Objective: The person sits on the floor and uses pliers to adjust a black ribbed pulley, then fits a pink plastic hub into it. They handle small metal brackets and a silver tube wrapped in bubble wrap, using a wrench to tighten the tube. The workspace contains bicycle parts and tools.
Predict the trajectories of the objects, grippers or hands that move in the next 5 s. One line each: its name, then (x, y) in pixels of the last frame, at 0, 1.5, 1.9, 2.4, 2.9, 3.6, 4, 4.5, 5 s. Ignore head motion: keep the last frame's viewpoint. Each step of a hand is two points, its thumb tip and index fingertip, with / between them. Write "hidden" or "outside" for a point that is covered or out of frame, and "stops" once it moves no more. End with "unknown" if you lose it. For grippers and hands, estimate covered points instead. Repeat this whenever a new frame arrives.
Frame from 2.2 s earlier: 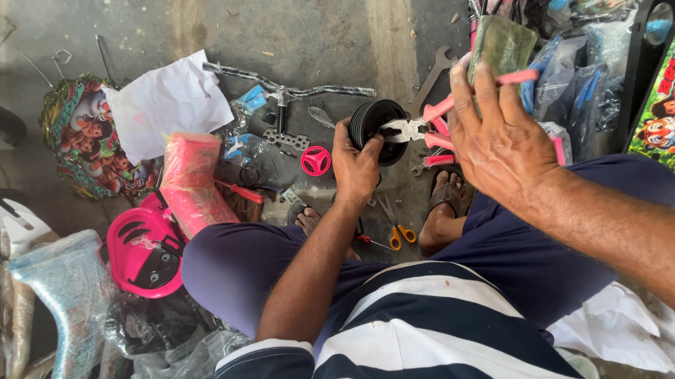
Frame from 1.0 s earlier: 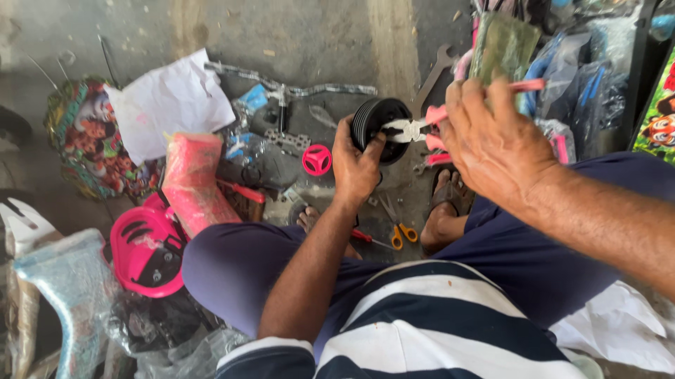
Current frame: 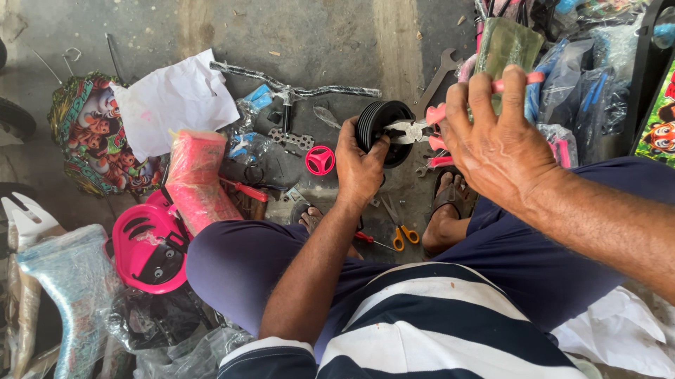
pink-handled pliers: (439, 126) (435, 213) (435, 215) (442, 222) (445, 232) (432, 192) (387, 199) (386, 206) (386, 206)
black ribbed wheel with bracket: (386, 134) (401, 142) (408, 154) (418, 162) (427, 166) (377, 124) (360, 129) (361, 123) (388, 83)
left hand: (386, 134)/(373, 118) (391, 164)/(393, 127) (392, 180)/(403, 133) (398, 188)/(417, 142) (407, 190)/(423, 147) (365, 128)/(361, 105) (342, 107)/(348, 105) (341, 109)/(347, 107) (359, 128)/(353, 134)
right hand: (462, 144)/(465, 103) (456, 250)/(428, 215) (463, 250)/(428, 221) (462, 271)/(425, 239) (458, 294)/(449, 289) (442, 219)/(446, 213) (384, 206)/(389, 191) (365, 153)/(358, 158) (397, 122)/(388, 120)

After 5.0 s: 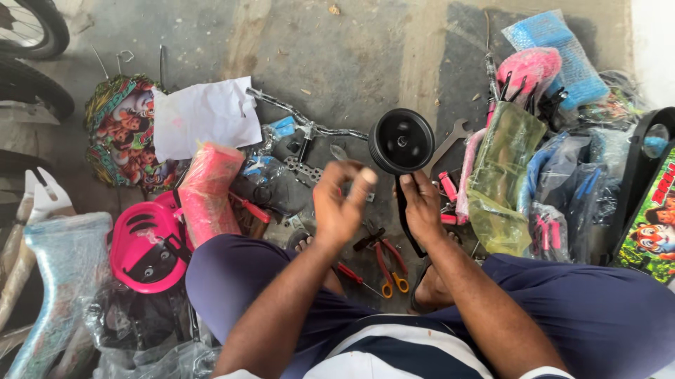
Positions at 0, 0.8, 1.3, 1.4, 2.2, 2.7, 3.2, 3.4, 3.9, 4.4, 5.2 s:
black ribbed wheel with bracket: (402, 141) (316, 156) (348, 164) (346, 155) (399, 194) (399, 199) (400, 200) (400, 196) (410, 209) (399, 187) (397, 186)
pink plastic hub cap: (315, 193) (315, 193) (329, 195) (333, 195) (387, 201) (389, 205) (388, 206) (395, 202) (414, 220) (406, 195) (402, 196)
left hand: (369, 176)/(363, 179) (270, 137)/(293, 145) (294, 137)/(331, 137) (298, 140)/(336, 139) (368, 158)/(400, 187) (367, 158)/(400, 191) (375, 163)/(403, 199) (397, 203)/(407, 186) (405, 243)/(414, 206) (400, 201)/(399, 171) (406, 202)/(387, 182)
right hand: (404, 176)/(396, 173) (340, 180)/(344, 172) (343, 199)/(337, 188) (366, 196)/(363, 176) (391, 218)/(395, 191) (395, 219)/(404, 196) (386, 219)/(399, 195) (395, 214)/(404, 195) (424, 211)/(422, 188) (409, 221)/(411, 183) (411, 189)/(414, 161)

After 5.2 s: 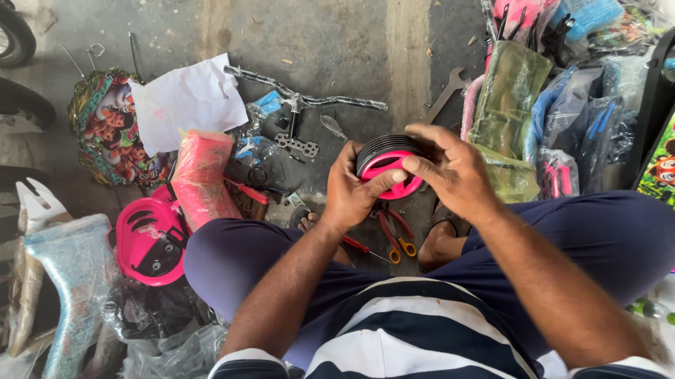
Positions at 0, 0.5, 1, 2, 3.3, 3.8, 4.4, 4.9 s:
black ribbed wheel with bracket: (391, 160) (390, 169) (391, 168) (392, 161) (402, 196) (385, 253) (392, 230) (297, 187)
pink plastic hub cap: (392, 175) (391, 186) (392, 185) (394, 176) (403, 210) (386, 263) (391, 241) (297, 189)
left hand: (403, 176)/(381, 155) (406, 184)/(376, 165) (403, 187)/(379, 165) (387, 157)/(372, 150) (397, 218)/(388, 183) (398, 270)/(371, 248) (391, 252)/(375, 218) (305, 209)/(274, 183)
right hand: (406, 162)/(407, 129) (394, 174)/(401, 142) (398, 178)/(400, 142) (405, 162)/(406, 129) (404, 203)/(407, 177) (392, 265)/(388, 235) (398, 227)/(400, 209) (414, 184)/(406, 175)

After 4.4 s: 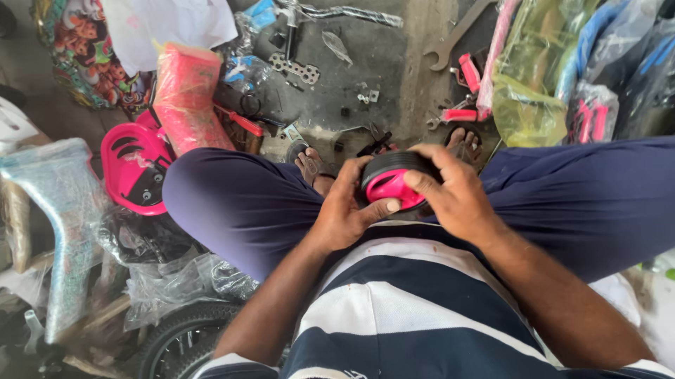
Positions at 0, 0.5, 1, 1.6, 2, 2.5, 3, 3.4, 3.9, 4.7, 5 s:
black ribbed wheel with bracket: (401, 177) (296, 118) (117, 178) (162, 188) (165, 193) (185, 214) stops
pink plastic hub cap: (399, 189) (295, 121) (124, 176) (154, 189) (172, 197) (186, 216) stops
flat metal bracket strip: (352, 131) (352, 131) (352, 131) (352, 131) (352, 131) (352, 131) (352, 131) (352, 131) (352, 131) (357, 134) (371, 78)
left hand: (397, 203)/(382, 162) (296, 151)/(258, 118) (130, 179)/(100, 157) (190, 186)/(154, 179) (184, 189)/(165, 189) (177, 213)/(159, 216) (175, 139)/(158, 137) (232, 128)/(210, 123) (200, 110)/(170, 106) (329, 30)/(309, 7) (335, 67)/(349, 42)
right hand: (408, 174)/(412, 152) (432, 122)/(423, 109) (398, 186)/(401, 166) (408, 176)/(413, 149) (526, 135)/(542, 64) (475, 178)/(486, 135) (476, 186)/(485, 185) (518, 168)/(525, 160) (402, 128)/(410, 120) (367, 144)/(365, 133) (381, 100)/(373, 96)

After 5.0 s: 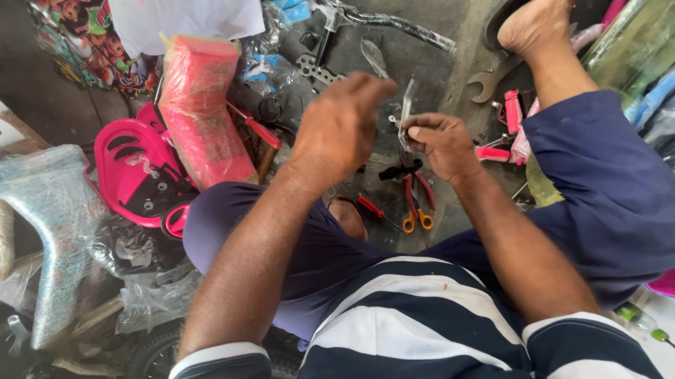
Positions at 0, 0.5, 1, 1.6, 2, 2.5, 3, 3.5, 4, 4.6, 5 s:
flat metal bracket strip: (406, 111) (397, 78) (368, 60) (355, 58) (450, 137) (467, 164) (476, 172) (457, 175) (445, 172) (442, 153) (440, 159)
small metal bolt: hidden hidden hidden hidden hidden hidden hidden (456, 146) (446, 156) (450, 137) (437, 148)
left hand: (373, 108)/(393, 83) (408, 92)/(389, 91) (378, 84)/(370, 43) (369, 102)/(379, 70) (442, 154)/(451, 135) (460, 174)/(462, 159) (464, 180)/(472, 168) (456, 170)/(468, 162) (445, 170)/(454, 165) (428, 159)/(444, 117) (421, 158)/(453, 125)
right hand: (411, 128)/(401, 122) (400, 138)/(400, 125) (400, 161)/(400, 154) (401, 150)/(398, 144) (454, 104)/(452, 97) (459, 127)/(450, 122) (467, 133)/(458, 132) (468, 150)/(456, 134) (461, 152)/(446, 141) (451, 147)/(453, 136) (440, 162)/(444, 156)

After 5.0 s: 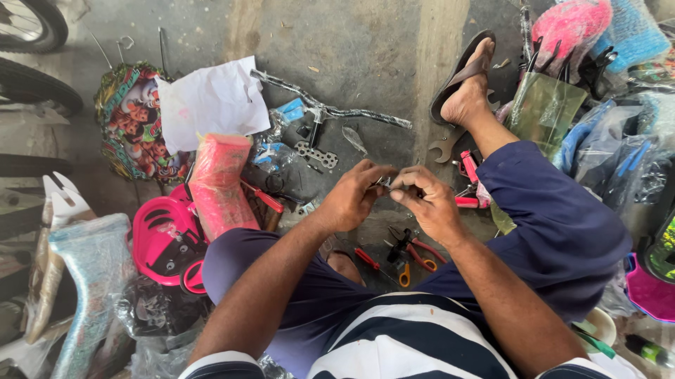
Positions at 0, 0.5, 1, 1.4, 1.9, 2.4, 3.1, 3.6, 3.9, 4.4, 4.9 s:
flat metal bracket strip: (381, 182) (384, 186) (379, 199) (350, 171) (365, 184) (367, 185) (368, 186) (365, 182) (366, 185) stops
small metal bolt: (388, 184) (390, 186) (395, 196) (398, 216) (404, 229) (404, 236) (403, 230) (405, 227) (405, 229) (405, 233) (404, 237)
left hand: (377, 192)/(394, 165) (384, 201)/(391, 155) (392, 203)/(376, 199) (396, 222)/(380, 217) (397, 237)/(389, 228) (398, 241)/(390, 231) (394, 243)/(402, 229) (391, 240)/(390, 228) (390, 244)/(400, 226) (396, 244)/(398, 232) (392, 243)/(396, 232)
right hand: (392, 195)/(394, 190) (391, 190)/(394, 180) (407, 200)/(402, 191) (424, 213)/(416, 208) (410, 227)/(406, 222) (409, 232)/(406, 226) (408, 230)/(405, 222) (428, 207)/(414, 210) (407, 226)/(403, 215) (407, 232)/(404, 218) (409, 232)/(403, 220)

